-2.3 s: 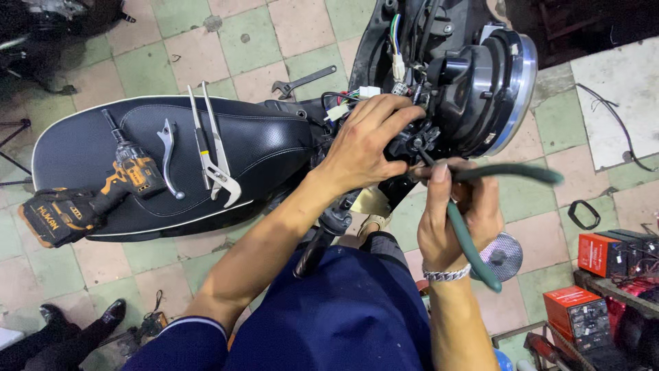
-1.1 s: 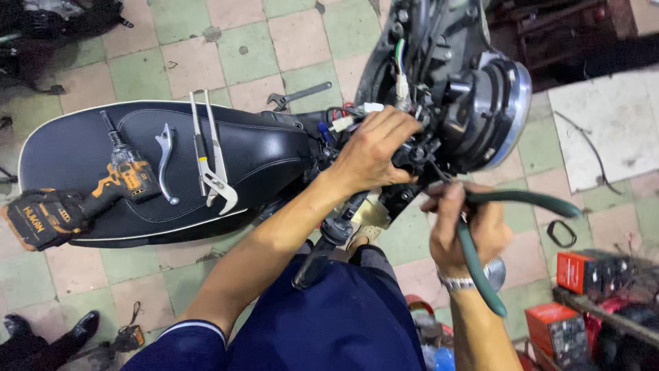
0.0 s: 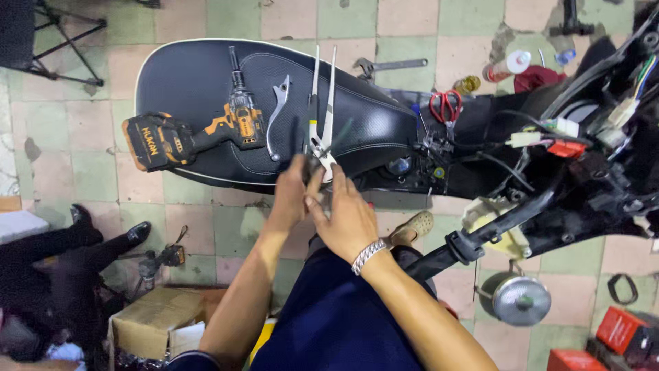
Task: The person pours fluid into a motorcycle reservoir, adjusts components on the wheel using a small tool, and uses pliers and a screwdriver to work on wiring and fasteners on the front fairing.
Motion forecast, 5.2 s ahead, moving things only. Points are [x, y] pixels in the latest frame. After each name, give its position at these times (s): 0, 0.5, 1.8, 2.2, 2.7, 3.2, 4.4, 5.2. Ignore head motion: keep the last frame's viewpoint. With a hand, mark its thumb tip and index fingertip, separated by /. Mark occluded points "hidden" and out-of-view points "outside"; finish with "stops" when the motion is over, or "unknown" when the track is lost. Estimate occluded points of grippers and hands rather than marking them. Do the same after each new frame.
green-handled pliers: [317, 153] [292, 134] stops
yellow and blue screwdriver: hidden hidden hidden hidden [488, 309] [647, 311] outside outside
left hand: [323, 173]/[312, 164] [323, 170]/[313, 156] [444, 172]/[435, 169] [442, 180]/[434, 184] [416, 262]/[416, 254] [630, 265]/[642, 241] outside outside
right hand: [312, 198]/[334, 170] [323, 242]/[339, 216] [421, 238]/[424, 233] [432, 228]/[431, 225] [484, 297]/[483, 288] [640, 293]/[658, 264] outside/[658, 272] outside

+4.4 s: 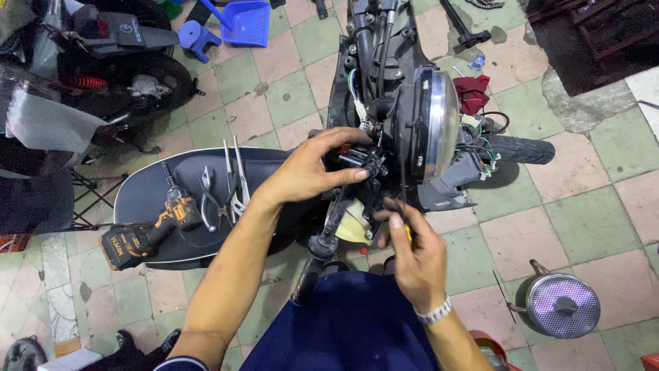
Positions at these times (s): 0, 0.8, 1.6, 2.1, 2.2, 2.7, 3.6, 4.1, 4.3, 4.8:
yellow and blue screwdriver: [407, 227] [450, 277] [430, 234] [414, 223] [414, 222] [400, 226] [376, 231] [400, 253] [377, 253] [344, 246]
left hand: [365, 174]/[366, 135] [367, 172]/[367, 146] stops
right hand: [394, 217]/[388, 199] [458, 285]/[434, 275] [411, 205]/[410, 192] [389, 195]/[397, 183] [389, 195]/[397, 183] [381, 200]/[384, 187] [368, 210]/[369, 190] [386, 217]/[387, 208] [369, 221]/[371, 209] [350, 219]/[352, 205]

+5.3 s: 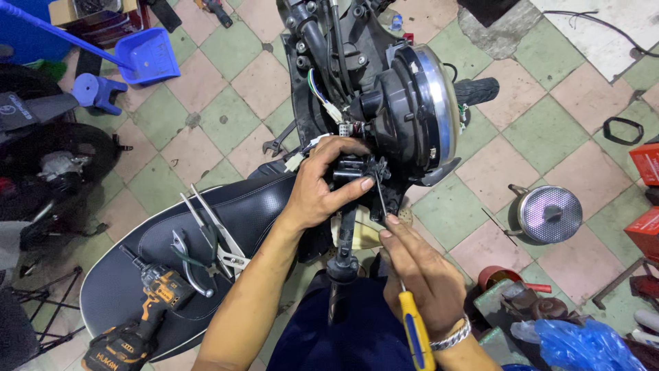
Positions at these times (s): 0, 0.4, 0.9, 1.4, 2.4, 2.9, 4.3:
yellow and blue screwdriver: [402, 283] [399, 288] [409, 281] [434, 270] [438, 289] [302, 281] [340, 213]
left hand: [370, 183]/[362, 152] [370, 182]/[363, 152] [368, 183]/[362, 152] [373, 183]/[363, 152] [366, 187]/[363, 150] [281, 302]/[283, 279] [341, 216]/[331, 209]
right hand: [389, 245]/[386, 231] [391, 247]/[384, 237] [391, 241]/[390, 233] [409, 243]/[404, 230] [410, 248]/[414, 237] [311, 304]/[277, 294] [303, 309]/[291, 299]

